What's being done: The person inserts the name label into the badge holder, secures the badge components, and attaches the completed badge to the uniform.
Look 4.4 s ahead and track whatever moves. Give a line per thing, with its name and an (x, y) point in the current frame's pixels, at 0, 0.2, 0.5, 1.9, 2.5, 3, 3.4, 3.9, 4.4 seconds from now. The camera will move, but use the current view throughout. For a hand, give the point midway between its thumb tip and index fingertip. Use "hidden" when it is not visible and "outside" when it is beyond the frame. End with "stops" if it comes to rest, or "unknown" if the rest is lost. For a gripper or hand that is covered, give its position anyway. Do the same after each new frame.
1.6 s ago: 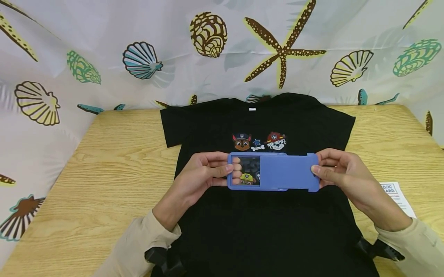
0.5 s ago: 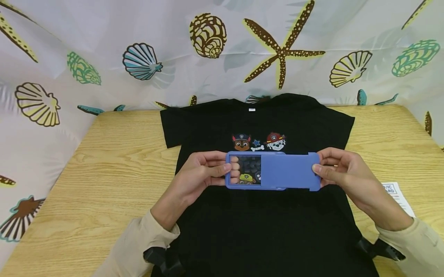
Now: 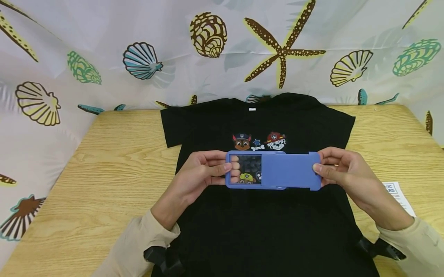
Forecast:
solid blue badge holder back cover: (291, 171) (292, 170) (291, 170) (294, 169) (295, 169) (296, 168) (297, 167) stops

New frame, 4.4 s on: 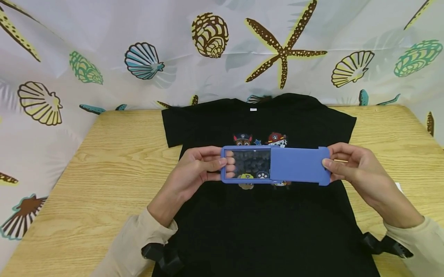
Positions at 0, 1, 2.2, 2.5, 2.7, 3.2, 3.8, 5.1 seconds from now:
blue badge holder frame with clear window: (251, 165) (243, 150) (247, 154) (249, 156) (249, 156) (250, 158) (251, 158) (253, 162)
solid blue badge holder back cover: (300, 165) (305, 160) (300, 188) (300, 191) (299, 192) (298, 194) stops
left hand: (217, 156) (211, 148) (213, 150) (215, 151) (215, 151) (216, 152) (216, 153) (218, 155)
right hand: (301, 158) (306, 155) (299, 178) (297, 180) (296, 181) (294, 182) (295, 181) (362, 175)

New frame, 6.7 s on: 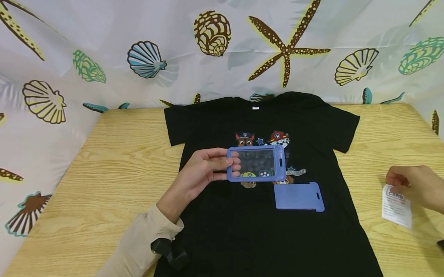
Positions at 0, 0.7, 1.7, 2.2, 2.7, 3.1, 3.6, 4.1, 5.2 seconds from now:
blue badge holder frame with clear window: (256, 163) (257, 164) (258, 164) (257, 162) (257, 164) (256, 163) (260, 167) (263, 170) (268, 176)
white printed ID card label: (397, 206) (383, 189) (355, 172) (336, 173) (316, 166) (313, 166) (305, 162) (294, 167) (267, 176)
left hand: (222, 156) (223, 157) (223, 158) (222, 156) (223, 157) (222, 156) (226, 160) (229, 162) (233, 166)
right hand: (361, 181) (364, 172) (341, 160) (318, 154) (308, 154) (305, 153) (299, 152) (289, 156) (268, 166)

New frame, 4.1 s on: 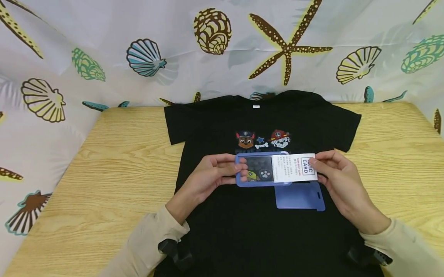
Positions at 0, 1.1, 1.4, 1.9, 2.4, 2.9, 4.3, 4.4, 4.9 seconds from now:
blue badge holder frame with clear window: (264, 169) (269, 175) (269, 176) (267, 174) (265, 171) (265, 166) (261, 164) (261, 164) (257, 162)
solid blue badge holder back cover: (300, 196) (300, 196) (300, 196) (300, 196) (300, 196) (300, 196) (300, 194) (297, 191) (303, 164)
white printed ID card label: (295, 168) (268, 175) (267, 176) (264, 174) (262, 171) (262, 166) (258, 164) (258, 164) (254, 162)
left hand: (229, 162) (233, 166) (233, 166) (231, 165) (229, 162) (228, 158) (226, 156) (225, 156) (222, 155)
right hand: (289, 156) (269, 165) (268, 165) (282, 162) (289, 173) (292, 184) (293, 183) (293, 180) (302, 160)

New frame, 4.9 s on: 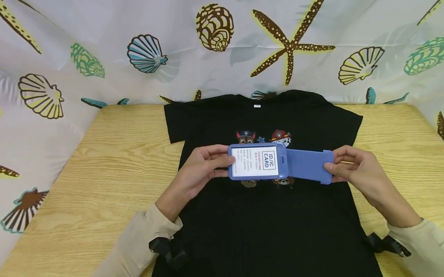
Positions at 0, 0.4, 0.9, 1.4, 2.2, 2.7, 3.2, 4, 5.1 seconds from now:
solid blue badge holder back cover: (306, 165) (319, 146) (322, 146) (311, 159) (309, 164) (308, 165) (305, 167) (304, 168) (301, 170)
right hand: (305, 161) (319, 149) (323, 147) (313, 155) (309, 158) (308, 159) (306, 160) stops

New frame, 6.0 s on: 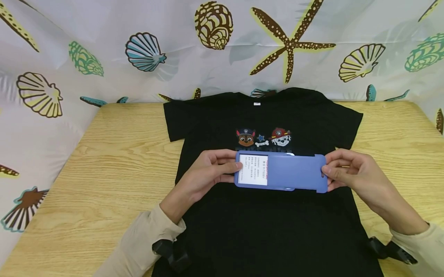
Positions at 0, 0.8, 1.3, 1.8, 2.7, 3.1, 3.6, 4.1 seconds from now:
solid blue badge holder back cover: (298, 172) (296, 173) (296, 174) (296, 171) (295, 173) (293, 174) (290, 176) (289, 176)

